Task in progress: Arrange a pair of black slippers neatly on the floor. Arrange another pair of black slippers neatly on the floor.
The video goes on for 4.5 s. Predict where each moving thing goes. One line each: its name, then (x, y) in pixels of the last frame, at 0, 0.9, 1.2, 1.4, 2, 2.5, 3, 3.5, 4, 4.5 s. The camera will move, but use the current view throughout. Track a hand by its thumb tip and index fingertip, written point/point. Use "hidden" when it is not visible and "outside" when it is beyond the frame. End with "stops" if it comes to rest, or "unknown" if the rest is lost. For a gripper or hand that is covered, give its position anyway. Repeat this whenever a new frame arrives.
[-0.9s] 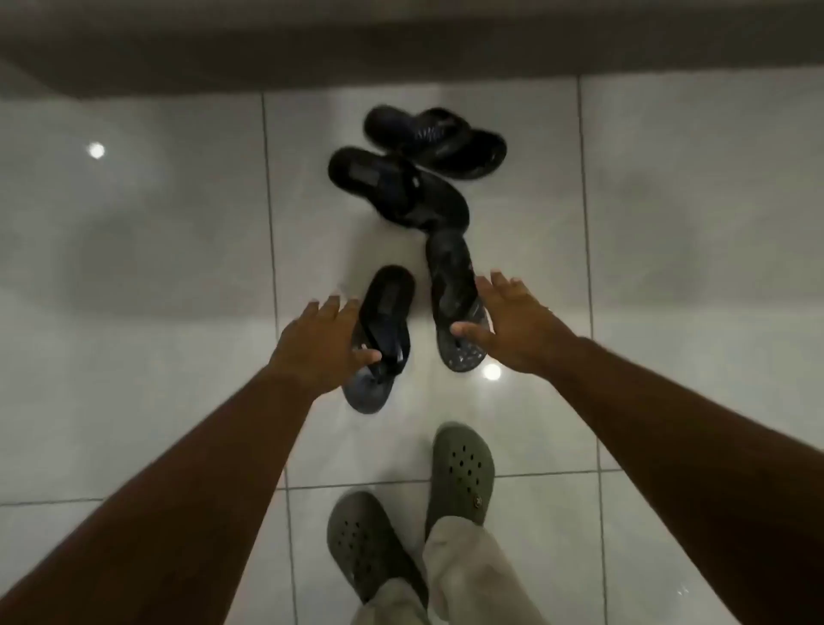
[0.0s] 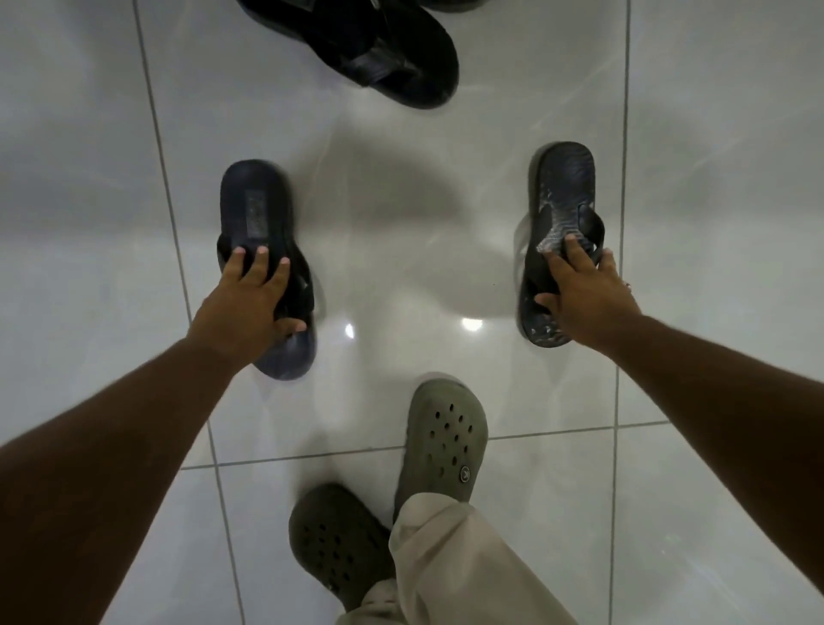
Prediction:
dark navy flip-flop with heel label: (266, 268) (266, 264) (262, 280) (250, 291) (234, 320) (244, 352) stops
black flip-flop with heel label: (354, 36) (364, 39) (354, 211) (344, 269) (325, 299) stops
black patterned flip-flop: (563, 245) (539, 250) (539, 250) (539, 250) (539, 250) (539, 250) (571, 248) (573, 224) (565, 250) (567, 276)
black patterned flip-flop: (451, 4) (451, 4) (451, 4) (451, 4) (451, 4) (451, 4) (451, 4) outside (465, 222) (492, 254)
left hand: (304, 320)/(280, 260) (293, 258)/(256, 170) (290, 348)/(267, 276) (270, 355)/(256, 286) (253, 380)/(237, 309) (303, 306)/(269, 210) (456, 66)/outside (473, 66)/(430, 16) (460, 286)/(465, 233) (474, 307)/(480, 273)
right hand: (537, 293)/(551, 246) (386, 126)/(346, 70) (357, 289)/(325, 234) (332, 374)/(306, 302) (348, 357)/(318, 296) (456, 310)/(464, 207) (533, 265)/(557, 201) (536, 240)/(551, 181) (522, 262)/(542, 203) (526, 282)/(537, 221)

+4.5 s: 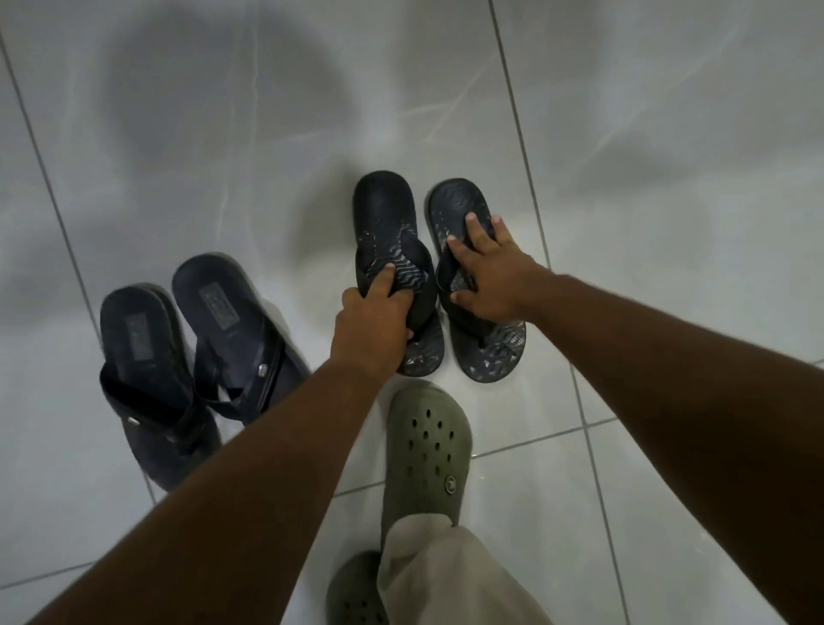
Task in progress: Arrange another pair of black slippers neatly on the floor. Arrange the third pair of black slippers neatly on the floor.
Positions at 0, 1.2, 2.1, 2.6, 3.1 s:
dark navy flip-flop with heel label: (154, 387) outside outside hidden hidden
black flip-flop with heel label: (241, 345) (124, 400) (30, 407) stops
black patterned flip-flop: (474, 280) (174, 401) (174, 401) (446, 314) (681, 248)
black patterned flip-flop: (397, 272) (48, 413) (48, 413) (367, 307) (602, 282)
left hand: (403, 328)/(404, 293) (67, 467)/(65, 404) outside (389, 344)/(382, 271) (550, 328)/(539, 275)
right hand: (449, 293)/(450, 230) (145, 443)/(117, 385) (124, 399)/(131, 330) (471, 333)/(475, 280) (613, 285)/(621, 240)

